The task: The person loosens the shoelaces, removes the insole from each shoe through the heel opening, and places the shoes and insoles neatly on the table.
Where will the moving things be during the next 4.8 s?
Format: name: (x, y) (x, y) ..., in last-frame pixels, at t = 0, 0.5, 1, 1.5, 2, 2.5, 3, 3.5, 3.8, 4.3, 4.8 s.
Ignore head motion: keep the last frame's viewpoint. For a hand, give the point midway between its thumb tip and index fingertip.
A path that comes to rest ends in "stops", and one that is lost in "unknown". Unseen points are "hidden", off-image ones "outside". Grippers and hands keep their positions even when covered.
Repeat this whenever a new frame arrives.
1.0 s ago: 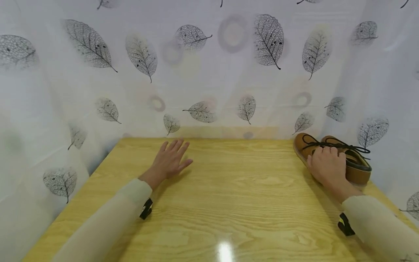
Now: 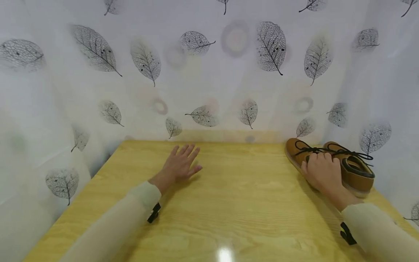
brown leather shoe: (308, 157) (297, 158) (287, 159) (279, 158) (273, 159) (266, 160) (256, 162) (246, 163) (243, 163) (240, 164) (236, 165)
black shoelace: (307, 149) (298, 151) (288, 150) (282, 150) (276, 150) (271, 151) (258, 152) (250, 154) (245, 154) (241, 155) (238, 156)
left hand: (200, 157) (201, 156) (204, 155) (208, 157) (211, 157) (212, 158) (216, 159) (221, 160) (223, 161) (227, 161) (227, 165)
right hand: (311, 164) (302, 167) (293, 166) (287, 166) (281, 167) (276, 167) (265, 169) (256, 171) (252, 171) (247, 172) (243, 171)

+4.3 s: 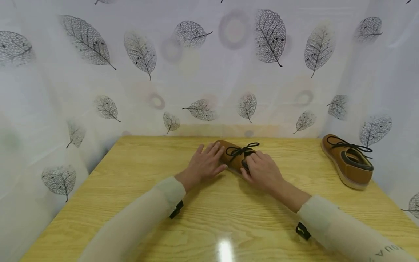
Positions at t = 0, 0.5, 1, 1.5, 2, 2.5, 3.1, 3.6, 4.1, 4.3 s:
brown leather shoe: (238, 159) (235, 160) (238, 162) (238, 166) (232, 170) stops
black shoelace: (240, 150) (236, 151) (236, 151) (234, 151) (230, 153) stops
left hand: (225, 157) (226, 160) (225, 159) (223, 159) (215, 158) (215, 159) (214, 161) stops
right hand: (245, 167) (241, 166) (251, 156) (249, 161) (246, 164) (244, 163) (246, 164) (251, 163) stops

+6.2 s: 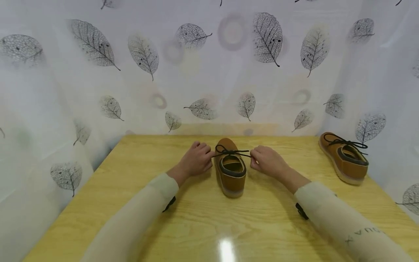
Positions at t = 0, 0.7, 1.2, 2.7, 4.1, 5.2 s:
left hand: (211, 157) (208, 156) (206, 156) (202, 157) (201, 157) (216, 157)
right hand: (255, 160) (260, 159) (261, 159) (260, 162) (262, 163) (244, 159)

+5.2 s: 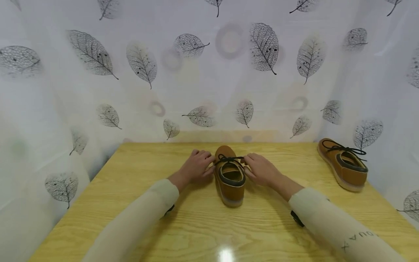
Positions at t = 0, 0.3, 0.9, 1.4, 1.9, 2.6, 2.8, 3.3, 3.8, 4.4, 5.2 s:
left hand: (215, 164) (216, 164) (213, 163) (207, 162) (207, 163) (204, 163) (203, 163) (201, 164) (202, 164) (203, 166) (201, 167)
right hand: (243, 166) (243, 168) (247, 168) (247, 167) (253, 168) (254, 167) (254, 166) (254, 167) (255, 167) (256, 170) (257, 171)

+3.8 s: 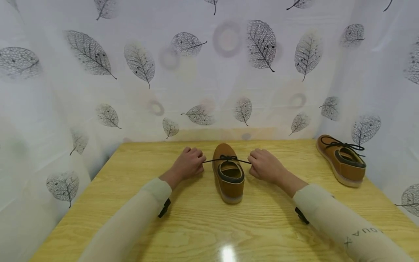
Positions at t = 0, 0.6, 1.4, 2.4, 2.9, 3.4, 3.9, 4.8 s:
left hand: (201, 162) (203, 165) (201, 165) (200, 167) (200, 166) (198, 166) (197, 166) (193, 166)
right hand: (254, 165) (255, 168) (256, 168) (258, 170) (258, 170) stops

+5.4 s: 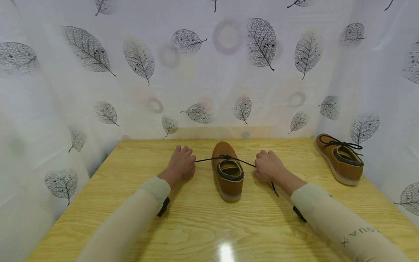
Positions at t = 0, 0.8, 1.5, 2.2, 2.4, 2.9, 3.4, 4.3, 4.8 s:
left hand: (191, 164) (185, 165) (180, 164) (186, 162) (191, 161) (200, 160) (210, 157) (219, 159) (223, 158)
right hand: (260, 171) (264, 170) (269, 168) (262, 164) (260, 163) (247, 160) (238, 156) (233, 159) (233, 158)

